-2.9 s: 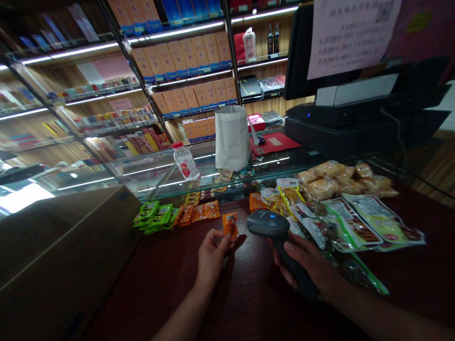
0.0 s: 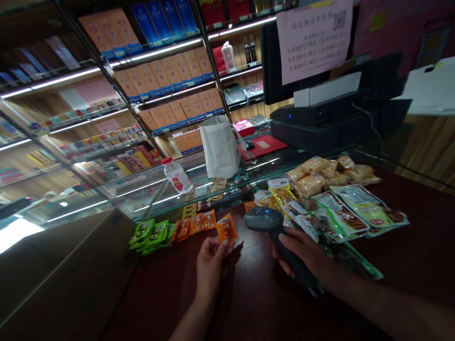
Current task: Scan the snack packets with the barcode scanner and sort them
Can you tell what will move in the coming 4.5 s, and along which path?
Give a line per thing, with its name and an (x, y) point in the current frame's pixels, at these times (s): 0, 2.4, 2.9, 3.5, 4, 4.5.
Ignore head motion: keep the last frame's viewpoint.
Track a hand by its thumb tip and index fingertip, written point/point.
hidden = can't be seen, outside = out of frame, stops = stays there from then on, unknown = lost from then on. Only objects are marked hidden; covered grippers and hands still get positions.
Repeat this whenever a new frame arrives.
dark gray barcode scanner: (277, 237) (289, 231) (291, 231) (283, 235) (276, 244) (275, 245)
small orange snack packet: (227, 228) (210, 219) stops
small orange snack packet: (250, 207) (254, 219) (253, 218) (230, 232) stops
left hand: (228, 240)/(221, 246) (252, 215)/(248, 214) (247, 217)/(244, 225) (232, 240)/(223, 245) (235, 243)/(226, 248) (235, 242)/(228, 247)
right hand: (277, 235)/(276, 253) (289, 225)/(283, 241) (288, 224)/(284, 241) (281, 229)/(277, 242) (276, 243)/(274, 257) (276, 245)/(274, 259)

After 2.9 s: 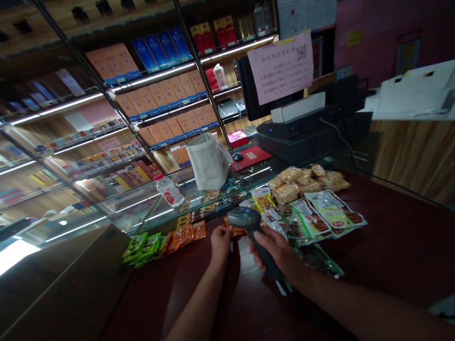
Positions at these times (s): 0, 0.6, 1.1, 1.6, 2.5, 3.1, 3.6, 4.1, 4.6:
dark gray barcode scanner: (257, 238) (253, 242) (247, 250) (247, 251) (246, 253) (249, 248) stops
small orange snack packet: (234, 227) (208, 242) (209, 241) (209, 242) (207, 240) (194, 231) stops
left hand: (232, 227)/(229, 234) (215, 249)/(208, 255) (217, 251)/(211, 257) (219, 251)/(213, 256) (213, 250)/(206, 255) (200, 233)/(193, 236) (197, 233)/(194, 232) (217, 234)/(216, 236) (235, 238)/(234, 232)
right hand: (253, 232)/(253, 247) (251, 236)/(249, 248) (245, 249)/(246, 262) (246, 251)/(246, 264) (245, 250)/(247, 267) (246, 244)/(248, 259) (246, 244)/(248, 260) stops

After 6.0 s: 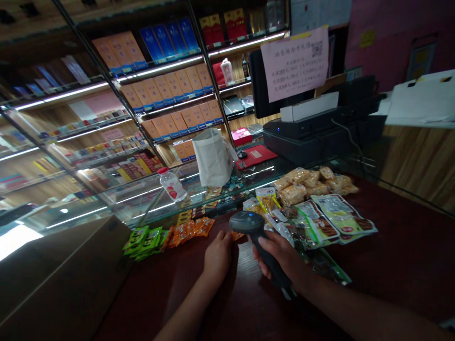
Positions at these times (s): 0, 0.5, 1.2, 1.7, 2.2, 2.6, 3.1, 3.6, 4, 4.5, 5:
dark gray barcode scanner: (260, 242) (260, 244) (257, 246) (254, 251) (253, 252) (254, 252) (263, 237) (318, 215) (368, 253) (398, 264) (405, 284)
small orange snack packet: (236, 235) (237, 236) (220, 236) (221, 235) (203, 231) (183, 226) (186, 224) (186, 224) (186, 224) hidden hidden
clear green-edged packet of dark snack: hidden hidden hidden hidden hidden hidden hidden (278, 254) (278, 254) (292, 245) (307, 245)
left hand: (229, 242)/(234, 241) (240, 238)/(232, 241) (226, 242)/(221, 247) (228, 244)/(224, 248) (206, 237)/(200, 241) (184, 230)/(181, 232) (225, 248)/(223, 244) (260, 269)/(260, 267) (270, 247)/(271, 248) (293, 235)/(280, 238) (294, 245)/(288, 252)
right hand: (258, 237)/(256, 250) (257, 237)/(255, 252) (254, 243)/(254, 259) (251, 248)/(252, 262) (250, 251)/(252, 267) (251, 250)/(253, 265) (262, 231)/(259, 245) (322, 212)/(304, 219) (372, 252)/(349, 266) (409, 263)/(372, 257) (415, 283)/(375, 276)

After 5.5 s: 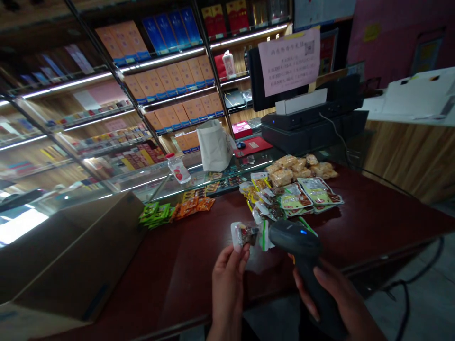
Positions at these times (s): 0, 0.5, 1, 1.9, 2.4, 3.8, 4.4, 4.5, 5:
dark gray barcode scanner: (306, 263) (281, 273) (251, 259) (235, 236) (247, 220) (275, 166) (252, 184) (249, 189) (246, 199)
clear green-edged packet of dark snack: (249, 235) (224, 242) (196, 241) (155, 238) (157, 227) stops
clear green-edged packet of dark snack: hidden hidden hidden hidden hidden (263, 195) (214, 201) (209, 201) (204, 203)
left hand: (240, 246)/(237, 245) (219, 260)/(215, 261) (189, 261)/(184, 259) (140, 249)/(138, 244) (194, 229)/(190, 225) (260, 184)/(259, 187) (210, 207)/(206, 211) (207, 208)/(203, 213) (203, 211)/(200, 217)
right hand: (308, 267)/(294, 269) (282, 276)/(272, 286) (250, 262)/(250, 281) (233, 235)/(234, 248) (247, 220)/(241, 222) (278, 163)/(273, 176) (251, 184)/(252, 196) (247, 190)/(251, 200) (242, 200)/(247, 211)

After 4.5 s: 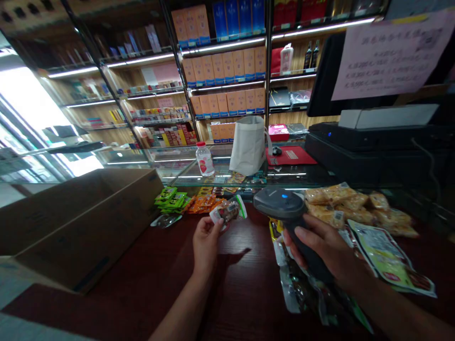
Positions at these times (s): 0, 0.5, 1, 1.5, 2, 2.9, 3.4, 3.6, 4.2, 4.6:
dark gray barcode scanner: (291, 224) (280, 232) (279, 234) (297, 223) (297, 223) (334, 193) (323, 198) (297, 212) (279, 224) (279, 223)
clear green-edged packet of dark snack: (229, 211) (222, 210) (223, 211) (161, 223) (164, 219) (172, 216) stops
clear green-edged packet of dark snack: hidden hidden hidden hidden hidden (303, 232) (274, 208) (244, 199) (235, 202) (237, 201)
left hand: (224, 219)/(218, 221) (218, 219)/(213, 223) (218, 219)/(213, 223) (150, 230)/(146, 229) (146, 208)/(147, 210) (294, 223)/(285, 229) (266, 205)/(260, 210) (236, 201)/(232, 202) (230, 205)/(227, 207) (230, 207)/(227, 208)
right hand: (290, 228)/(289, 241) (275, 233)/(276, 249) (277, 237)/(278, 253) (296, 220)/(292, 244) (296, 218)/(293, 241) (332, 187)/(328, 210) (321, 193)/(318, 215) (294, 209)/(294, 226) (275, 227)/(277, 240) (276, 227)/(278, 239)

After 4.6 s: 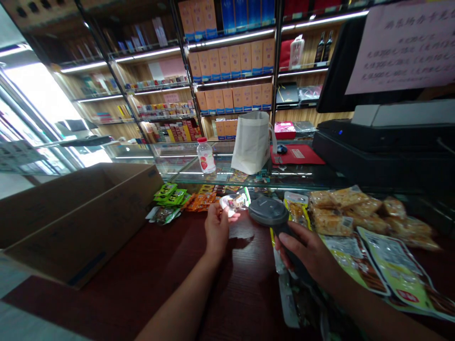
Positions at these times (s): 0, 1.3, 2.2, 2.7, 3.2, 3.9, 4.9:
dark gray barcode scanner: (280, 228) (306, 223) (328, 197) (350, 185) (357, 184) (335, 195) (273, 236)
clear green-edged packet of dark snack: (235, 202) (150, 235) (161, 226) stops
clear green-edged packet of dark snack: hidden (290, 253) (290, 253) (290, 253) (290, 253) (277, 242) (229, 216)
left hand: (229, 207)/(226, 208) (141, 230)/(140, 234) unknown
right hand: (277, 233)/(277, 246) (305, 222)/(298, 238) (324, 199)/(325, 218) (345, 190)/(345, 210) (351, 189)/(350, 209) (330, 197)/(331, 216) (268, 242)/(265, 242)

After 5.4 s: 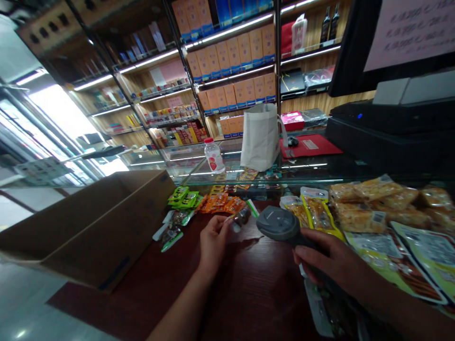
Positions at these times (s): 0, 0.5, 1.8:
dark gray barcode scanner: (297, 241) (310, 237) (359, 209)
clear green-edged packet of dark snack: (242, 215) (164, 240) (176, 232)
left hand: (232, 220)/(231, 224) (149, 242)/(151, 243) (177, 230)/(159, 221)
right hand: (290, 246)/(295, 260) (304, 241)/(308, 259) (350, 209)/(346, 231)

